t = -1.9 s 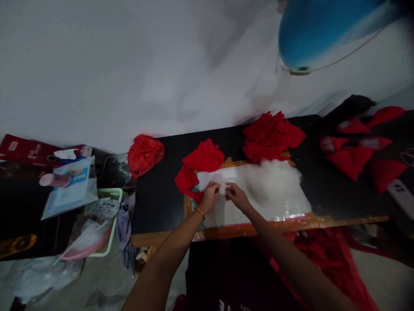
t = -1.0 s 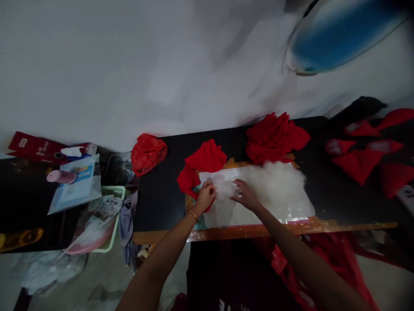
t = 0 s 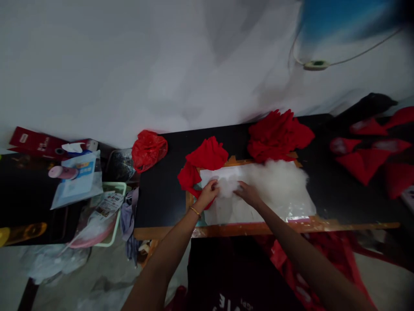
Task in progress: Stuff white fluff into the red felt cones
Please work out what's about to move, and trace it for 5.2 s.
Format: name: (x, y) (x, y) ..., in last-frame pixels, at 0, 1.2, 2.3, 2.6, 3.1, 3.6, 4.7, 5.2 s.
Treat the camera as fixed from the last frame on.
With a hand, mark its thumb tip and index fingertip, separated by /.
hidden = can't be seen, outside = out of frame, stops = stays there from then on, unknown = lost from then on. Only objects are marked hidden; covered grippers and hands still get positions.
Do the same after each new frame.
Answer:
red felt cone: (197, 194) (197, 194) (197, 194) (197, 194) (197, 194) (204, 196) (245, 222) (230, 207)
small tuft of white fluff: (227, 187) (233, 190) (230, 188) (231, 189) (225, 191) (231, 195) (226, 207) (223, 196)
left hand: (218, 189)/(219, 183) (232, 190)/(231, 187) unknown
right hand: (234, 191)/(235, 186) (237, 195)/(236, 190) (239, 186)/(242, 184) (239, 194)/(244, 179) (231, 195)/(225, 189) (228, 195)/(225, 195) (215, 193)/(210, 192) (221, 187)/(222, 183)

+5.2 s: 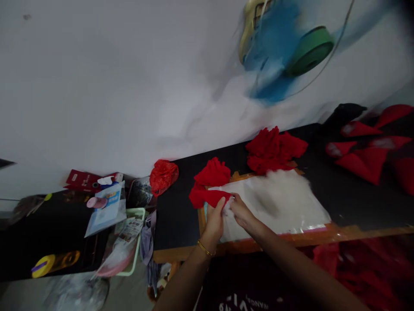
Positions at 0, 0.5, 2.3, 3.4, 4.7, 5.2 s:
right hand: (224, 199)/(226, 196) (227, 210)/(223, 195) (228, 208)/(221, 204) (228, 203)/(224, 195) (220, 209)/(221, 206) (222, 211)/(224, 206)

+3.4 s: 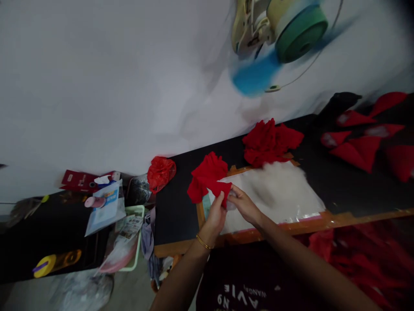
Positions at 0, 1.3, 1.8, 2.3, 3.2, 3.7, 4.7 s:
small tuft of white fluff: (230, 200) (223, 202) (226, 203) (228, 202) (234, 194) (221, 186) (231, 191)
left hand: (223, 191)/(226, 187) (211, 186)/(215, 186) (210, 186)/(215, 186) unknown
right hand: (224, 196)/(221, 189) (217, 202)/(218, 199) (219, 205)/(221, 200) (225, 201)/(223, 202) (236, 196)/(229, 189) (239, 193)/(235, 182) (229, 201)/(222, 198)

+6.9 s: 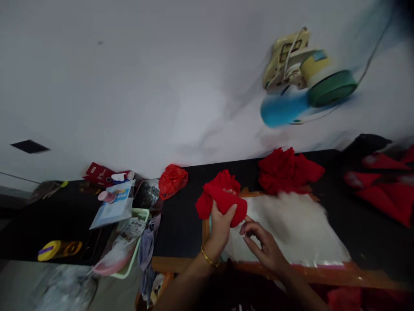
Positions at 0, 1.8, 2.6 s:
red felt cone: (229, 204) (238, 220) (229, 215)
left hand: (236, 204)/(226, 192) (243, 212)/(229, 197) (226, 202)/(228, 204)

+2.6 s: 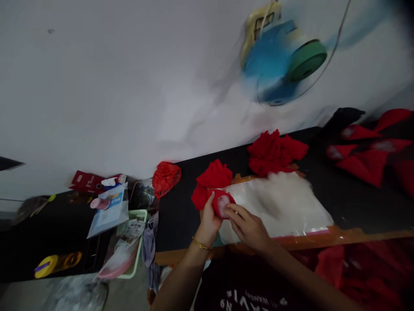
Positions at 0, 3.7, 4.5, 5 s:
red felt cone: (221, 203) (228, 208) (230, 206) (232, 207)
small tuft of white fluff: (223, 204) hidden (232, 205) (232, 207)
right hand: (233, 218)/(222, 210) (232, 207)/(228, 201) (235, 206)/(231, 198) (239, 206)/(233, 194)

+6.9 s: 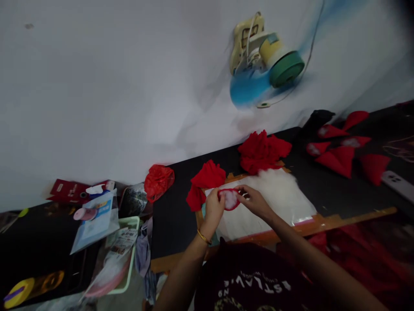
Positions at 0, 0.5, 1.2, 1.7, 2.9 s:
red felt cone: (229, 199) (232, 200) (231, 197) hidden (239, 212)
small tuft of white fluff: (230, 200) (233, 201) (235, 204) hidden (238, 223)
right hand: (238, 195)/(233, 191) (237, 194)/(235, 194) (243, 197)/(236, 192) (237, 213)/(234, 205) (234, 197)/(230, 203)

